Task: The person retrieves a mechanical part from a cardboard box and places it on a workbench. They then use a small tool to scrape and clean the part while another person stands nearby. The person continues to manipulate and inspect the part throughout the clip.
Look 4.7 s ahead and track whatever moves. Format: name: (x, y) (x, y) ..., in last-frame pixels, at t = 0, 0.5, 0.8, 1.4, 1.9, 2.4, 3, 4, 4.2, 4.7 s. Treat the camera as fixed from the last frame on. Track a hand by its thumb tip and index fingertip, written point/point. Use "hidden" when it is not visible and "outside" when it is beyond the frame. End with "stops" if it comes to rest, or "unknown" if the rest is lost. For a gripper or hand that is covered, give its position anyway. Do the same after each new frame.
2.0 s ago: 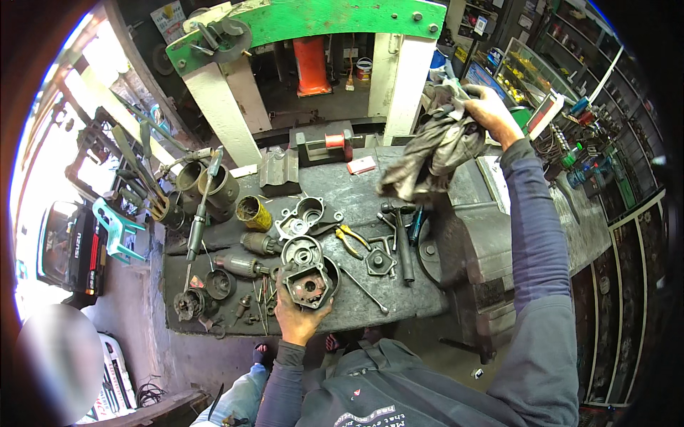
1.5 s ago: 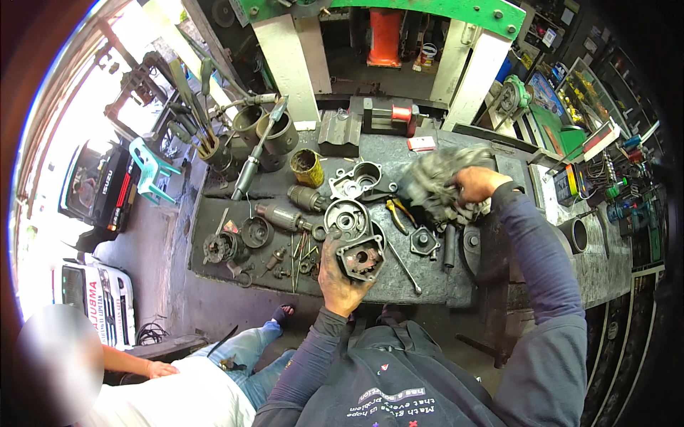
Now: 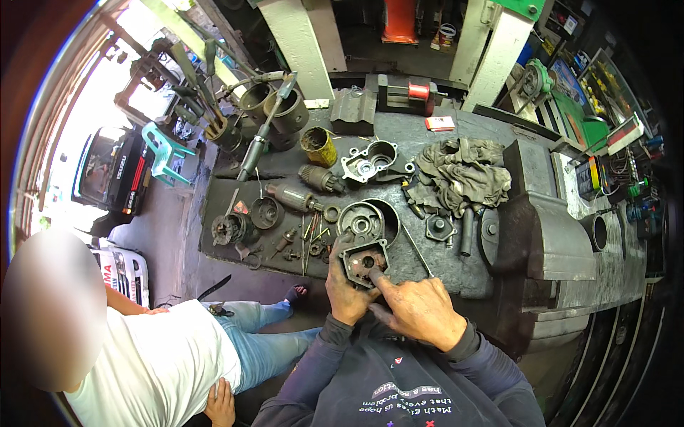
metal starter housing with rusty face: (364, 259) (362, 263) (372, 246) (374, 228) stops
left hand: (388, 279)/(348, 242) (384, 279)/(342, 241) (383, 264)/(344, 226) (385, 250)/(337, 207) (364, 257)/(325, 231) (495, 305)/(479, 294) (601, 319)/(604, 306) (581, 309)/(572, 308) (597, 328)/(575, 337) (534, 373)/(521, 369)
right hand: (375, 309)/(374, 271) (366, 314)/(365, 272) (388, 337)/(394, 299) (440, 388)/(443, 390) (454, 380)/(454, 382) (478, 390)/(476, 393) (551, 339)/(552, 337) (620, 257)/(617, 254) (614, 267)/(611, 265) (588, 308)/(585, 304)

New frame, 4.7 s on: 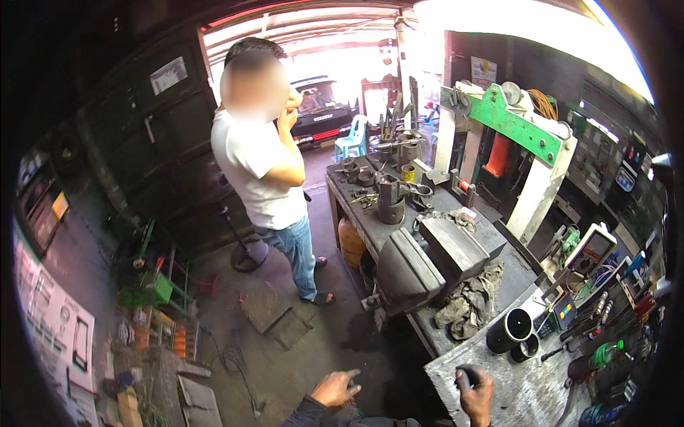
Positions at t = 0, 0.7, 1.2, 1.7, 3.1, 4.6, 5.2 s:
left hand: (362, 386)/(360, 369) (348, 278)/(346, 279) (364, 224)/(361, 218) (365, 222)/(363, 220) (363, 215)/(359, 214) (357, 177)/(348, 162) (353, 178)/(350, 169)
right hand: (460, 373)/(460, 371) (476, 278)/(483, 277) (472, 286)/(490, 288) (484, 297)/(499, 303) (483, 294)/(494, 311) (479, 289)/(489, 302) (479, 288)/(489, 298)

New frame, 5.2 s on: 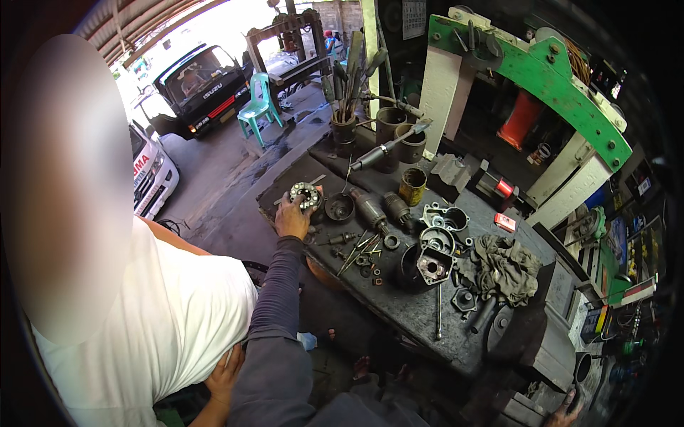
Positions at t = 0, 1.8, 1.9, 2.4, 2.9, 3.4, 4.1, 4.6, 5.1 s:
left hand: (312, 209)/(300, 195) outside outside outside outside outside outside outside outside
right hand: (571, 389)/(574, 385) outside outside outside outside outside outside outside outside

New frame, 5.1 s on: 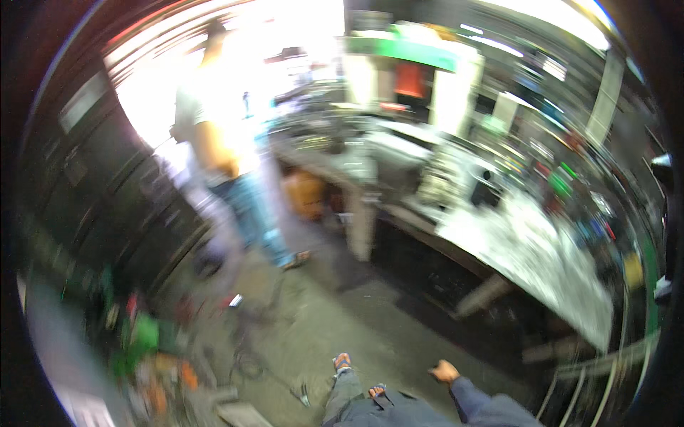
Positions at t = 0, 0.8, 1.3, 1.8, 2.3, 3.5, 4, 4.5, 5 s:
greasy olive-grey rag: hidden (443, 176) (440, 172) (456, 111) (444, 173) stops
left hand: (294, 415)/(289, 419) (414, 242)/(409, 235) (433, 194)/(433, 178) (442, 114)/(439, 100) (432, 188)/(428, 168) (403, 299)/(396, 293) (406, 279)/(402, 280) (394, 303)/(386, 301) (345, 330)/(338, 331)
right hand: (429, 373)/(437, 375) (448, 398)/(447, 399) (515, 356)/(516, 356) (520, 289)/(520, 292) (536, 261)/(536, 262) (606, 202)/(606, 204) (607, 228)/(606, 230) (549, 240)/(546, 243) (454, 231)/(452, 233)

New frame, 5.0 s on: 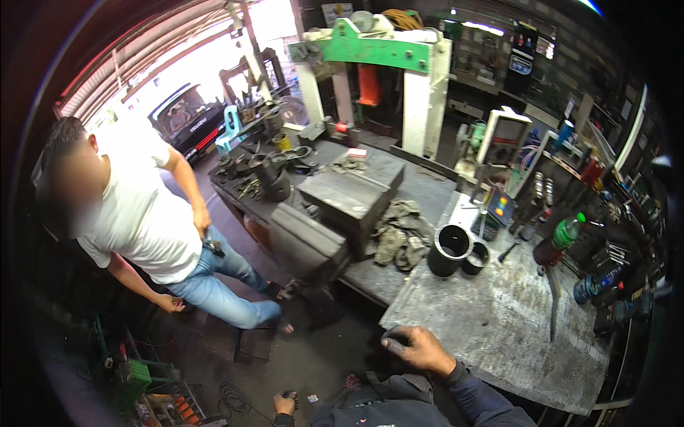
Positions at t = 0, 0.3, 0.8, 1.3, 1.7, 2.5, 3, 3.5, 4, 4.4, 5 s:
crumpled grey-beige rag: (347, 165) (347, 165) (347, 165) (347, 165) (343, 176) (381, 177) (365, 173) (337, 179) stops
dark round metal end cap: hidden (245, 166) (245, 166) (245, 166) (245, 166) (245, 166) (245, 166) (246, 167) (254, 164) (268, 151) (266, 150)
left hand: (296, 393)/(291, 391) (298, 367)/(296, 364) (277, 316)/(275, 315) (244, 290)/(243, 290) (233, 252)/(234, 251) (207, 229)/(209, 231) (222, 171)/(222, 161) (227, 167)/(232, 155) (248, 176)/(257, 173) (247, 176)/(254, 174) (252, 172)/(259, 171)
right hand: (385, 344)/(387, 338) (356, 277)/(358, 272) (348, 235)/(356, 231) (242, 224)/(253, 219) (324, 186)/(348, 168) (387, 172)/(399, 163) (366, 172)/(381, 163) (248, 174)/(244, 157) (249, 175)/(260, 155) (264, 160)/(271, 141) (248, 175)/(255, 164)

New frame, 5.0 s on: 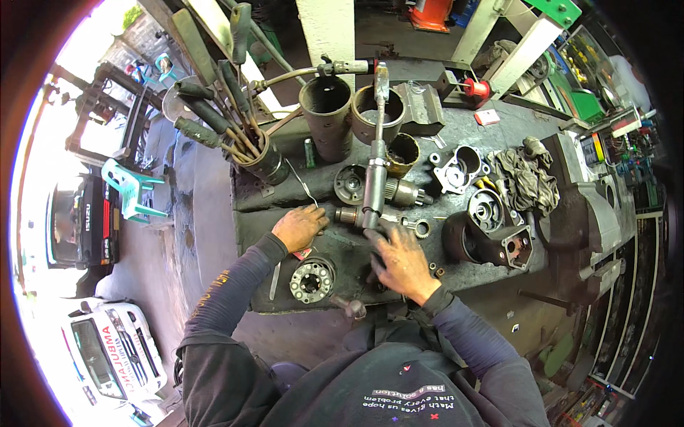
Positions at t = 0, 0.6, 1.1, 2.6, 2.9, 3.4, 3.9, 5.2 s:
metal starter housing with rusty face: (512, 246) (512, 246) (512, 246) (508, 249) (512, 246) (507, 247) (498, 245) (492, 240)
thin metal scraping tool: hidden hidden hidden (537, 264) (535, 272) (540, 271) (537, 283) (516, 273)
left hand: (316, 234)/(326, 222) (318, 238)/(327, 223) (314, 240)/(313, 223) (501, 269)/(492, 232) (506, 254)/(495, 231) (498, 274)/(493, 230) (477, 274)/(492, 243) (469, 271)/(486, 237)
right hand: (376, 258)/(370, 230) (353, 247)/(353, 242) (344, 244)/(345, 244) (520, 270)/(526, 259) (515, 274)/(524, 264) (521, 272)/(531, 261) (518, 282)/(529, 270) (508, 270)/(514, 263)

